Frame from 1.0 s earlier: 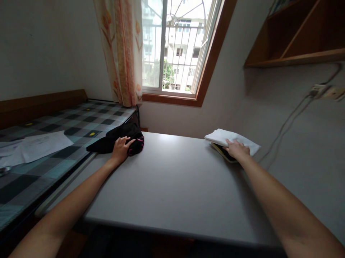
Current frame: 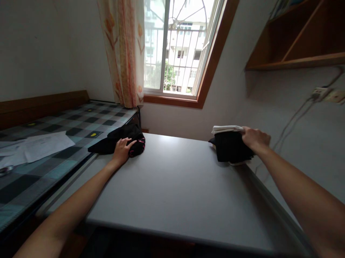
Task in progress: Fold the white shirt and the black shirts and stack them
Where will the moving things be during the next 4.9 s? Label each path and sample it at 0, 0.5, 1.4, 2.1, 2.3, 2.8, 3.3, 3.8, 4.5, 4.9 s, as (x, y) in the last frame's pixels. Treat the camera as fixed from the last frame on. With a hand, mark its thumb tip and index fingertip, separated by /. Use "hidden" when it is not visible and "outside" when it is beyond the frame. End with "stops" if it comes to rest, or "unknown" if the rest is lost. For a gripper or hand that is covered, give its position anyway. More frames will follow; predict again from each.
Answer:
cream-white T-shirt: (229, 129) (229, 140) (184, 147) (175, 170) (176, 170) (186, 156) (175, 174) (177, 164) (201, 156) (180, 165)
left hand: (129, 148)/(136, 141) (129, 148)/(136, 141) (145, 152)/(150, 144) (167, 169)/(164, 165) (168, 167)/(166, 169) (120, 132)/(119, 132) (160, 162)/(163, 163) (177, 174)/(176, 168) (141, 126)/(141, 126) (145, 128)/(145, 130)
right hand: (243, 131)/(242, 131) (230, 147)/(231, 148) (196, 128)/(195, 134) (182, 163)/(181, 151) (184, 165)/(180, 151) (230, 147)/(232, 152) (186, 164)/(182, 159) (198, 135)/(196, 139) (254, 129)/(250, 125) (204, 166)/(206, 170)

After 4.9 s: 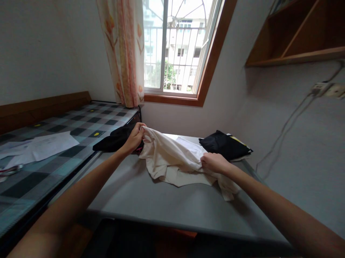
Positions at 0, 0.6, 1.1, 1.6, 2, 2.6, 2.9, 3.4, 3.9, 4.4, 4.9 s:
cream-white T-shirt: (179, 159) (158, 141) (129, 119) (129, 138) stops
black T-shirt with white Nike logo: (225, 145) (225, 145) (225, 145) (225, 145) (225, 143) (189, 128) (177, 158) (170, 154) (169, 159) (168, 164) (171, 162)
left hand: (146, 126)/(146, 128) (161, 118)/(153, 98) (132, 132)/(131, 121) (121, 124)/(125, 130) (139, 145)/(138, 134) (164, 152)/(159, 129) (174, 153)/(173, 146) (167, 152)/(167, 143) (166, 154)/(169, 154) (169, 165)/(166, 158) (158, 155)/(160, 154)
right hand: (203, 162)/(205, 166) (195, 122)/(192, 119) (204, 140)/(203, 140) (216, 146)/(218, 144) (217, 152)/(219, 145) (203, 119)/(197, 121) (184, 140)/(183, 136) (182, 139)/(180, 140) (183, 155)/(180, 146) (179, 167)/(188, 166) (190, 168)/(197, 171)

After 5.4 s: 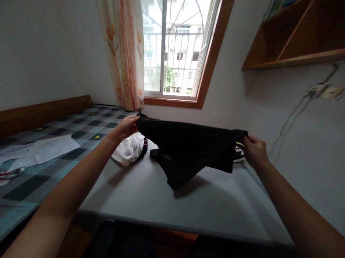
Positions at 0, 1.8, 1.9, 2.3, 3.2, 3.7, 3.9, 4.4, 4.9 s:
black T-shirt with white Nike logo: (186, 149) (150, 120) (137, 96) (128, 140) (132, 144) stops
black T-shirt with yellow and white print: (238, 152) (238, 152) (238, 152) (238, 152) (230, 147) (212, 141) (194, 143) (171, 160) (171, 167)
left hand: (144, 118)/(143, 121) (144, 106)/(141, 98) (133, 99)/(130, 90) (134, 147)/(139, 141) (143, 151)/(140, 137) (141, 145)/(139, 138) (148, 146)/(148, 142) (169, 146)/(169, 144) (174, 150)/(173, 144)
right hand: (238, 135)/(234, 138) (191, 136)/(187, 136) (193, 137)/(190, 137) (197, 146)/(195, 147) (227, 156)/(229, 152) (220, 134)/(217, 137) (205, 129)/(204, 131) (189, 135)/(192, 134) (170, 151)/(178, 156)

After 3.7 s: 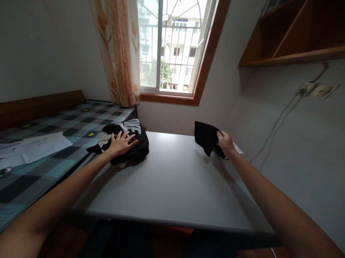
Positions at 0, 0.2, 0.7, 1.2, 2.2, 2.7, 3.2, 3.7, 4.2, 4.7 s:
black T-shirt with yellow and white print: (209, 138) (191, 140) (167, 158) (167, 166) (178, 168) (178, 169) (180, 156) (172, 168) (127, 96) (137, 146)
left hand: (137, 143)/(134, 136) (145, 143)/(144, 139) (166, 143)/(165, 141) (171, 147)/(170, 141) (167, 151)/(166, 143) (162, 140)/(164, 140) (152, 136)/(152, 134) (176, 146)/(177, 143) (130, 113)/(132, 101) (136, 131)/(134, 130)
right hand: (216, 131)/(214, 134) (202, 126)/(201, 128) (186, 132)/(189, 131) (167, 148)/(175, 153) (194, 145)/(193, 139) (194, 154)/(190, 152) (210, 133)/(209, 133) (195, 124)/(189, 126) (200, 136)/(194, 137) (200, 147)/(198, 149)

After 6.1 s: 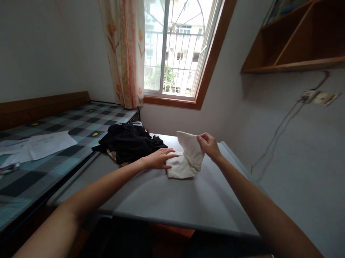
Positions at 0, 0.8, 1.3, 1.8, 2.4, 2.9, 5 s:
white T-shirt: (187, 158) (189, 163) (181, 160) (181, 162) (181, 147) (186, 148) (151, 137)
left hand: (171, 167)/(178, 158) (174, 149)/(173, 150) (136, 140)/(137, 136) (169, 159)/(173, 154) (167, 156)/(171, 160) (145, 140)/(148, 142) (137, 100)/(135, 100)
right hand: (198, 136)/(198, 140) (198, 156)/(200, 159) (225, 161)/(225, 161) (183, 154)/(177, 149) (193, 137)/(193, 138) (220, 136)/(221, 136) (189, 131)/(186, 129)

